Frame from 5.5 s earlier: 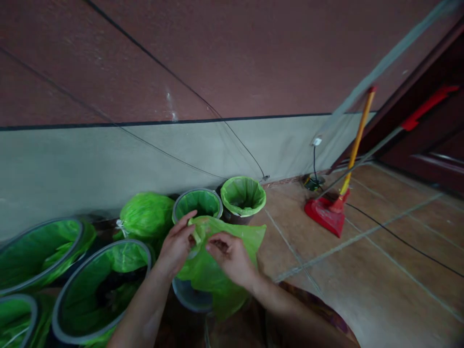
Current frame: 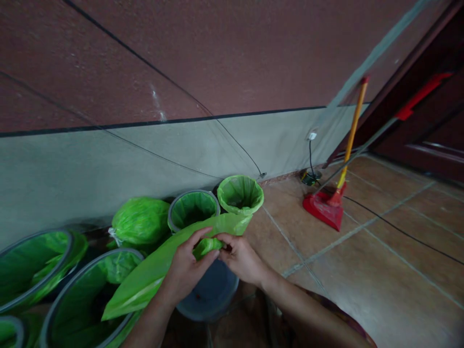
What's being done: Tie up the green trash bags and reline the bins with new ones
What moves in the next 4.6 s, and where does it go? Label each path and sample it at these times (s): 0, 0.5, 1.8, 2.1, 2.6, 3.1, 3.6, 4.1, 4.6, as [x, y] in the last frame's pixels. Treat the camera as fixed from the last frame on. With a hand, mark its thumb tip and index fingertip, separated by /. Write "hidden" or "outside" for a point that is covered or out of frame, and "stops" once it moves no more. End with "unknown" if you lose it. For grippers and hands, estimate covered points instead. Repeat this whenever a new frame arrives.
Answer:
empty green plastic trash bag: [168, 259] [186, 254] [191, 250] [193, 249] [184, 247] [182, 246] [191, 243] [186, 246] [196, 237]
left hand: [214, 251]/[213, 232] [178, 234]/[176, 231] [184, 252]/[177, 259] [188, 245]/[190, 242] [209, 239]/[210, 241] [207, 238]/[209, 238] [216, 239]/[216, 238] [212, 247]/[218, 241] [212, 241]/[216, 237]
right hand: [219, 253]/[212, 253] [225, 238]/[224, 243] [239, 232]/[233, 233] [240, 230]/[235, 231] [212, 243]/[210, 237] [242, 221]/[239, 226] [246, 219]/[242, 224] [248, 211]/[247, 218] [254, 207]/[252, 214]

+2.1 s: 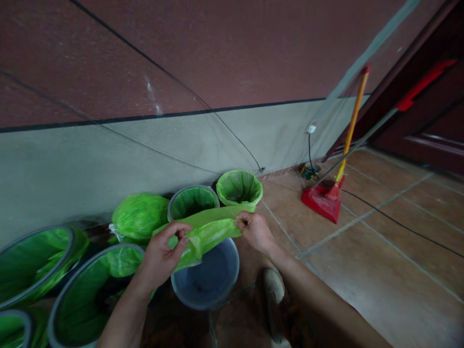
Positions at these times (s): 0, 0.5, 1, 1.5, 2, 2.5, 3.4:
empty green plastic trash bag: [193, 242] [184, 240] [182, 238] [191, 236] [186, 239] [195, 231] [193, 227]
left hand: [187, 238]/[189, 235] [209, 232]/[210, 234] [206, 231]/[209, 231] [215, 231]/[216, 231] [211, 240]/[217, 234] [212, 234]/[215, 230] [201, 237]/[204, 227]
right hand: [239, 223]/[234, 224] [211, 236]/[209, 230] [241, 213]/[238, 218] [244, 211]/[241, 217] [246, 203]/[245, 210] [253, 200]/[250, 206] [228, 228]/[220, 226]

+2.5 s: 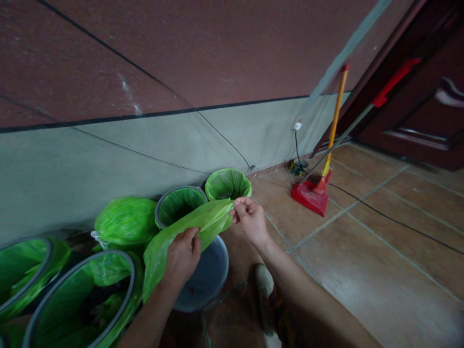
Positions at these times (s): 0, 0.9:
left hand: [196, 236]/[201, 232] [185, 240]/[190, 229]
right hand: [234, 200]/[234, 206] [211, 230]/[204, 227]

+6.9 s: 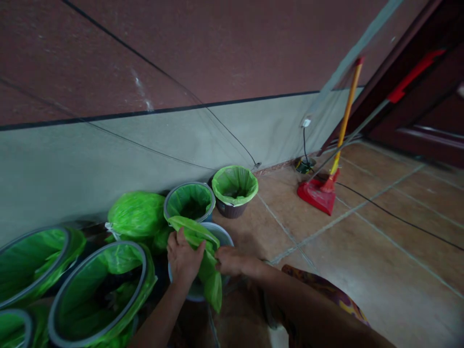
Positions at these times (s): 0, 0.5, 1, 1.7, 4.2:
empty green plastic trash bag: [206, 256] [204, 255] [201, 258] [202, 261] [203, 277]
left hand: [201, 241]/[183, 229] [179, 258]/[177, 254] [167, 270]/[159, 260] [166, 244]/[170, 244] [171, 246]/[174, 244]
right hand: [217, 269]/[218, 269] [229, 257]/[229, 257] [234, 247]/[235, 245] [215, 224]/[213, 229] [218, 244]/[214, 223]

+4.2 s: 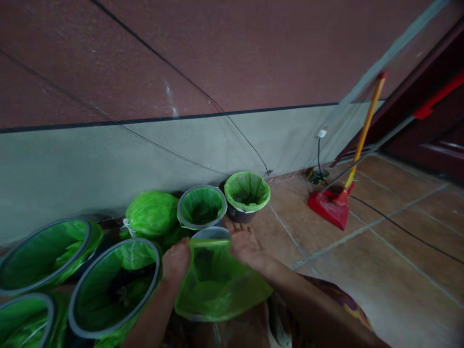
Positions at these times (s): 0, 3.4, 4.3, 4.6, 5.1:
empty green plastic trash bag: [216, 281] [208, 271] [214, 283] [214, 282] [216, 287]
left hand: [186, 247]/[189, 245] [186, 243]/[187, 236] [195, 244]/[199, 246] [206, 245]/[205, 247] [202, 240]/[205, 242]
right hand: [232, 250]/[227, 228] [245, 238]/[242, 238] [218, 246]/[213, 232] [217, 238]/[213, 242] [217, 241]/[213, 234]

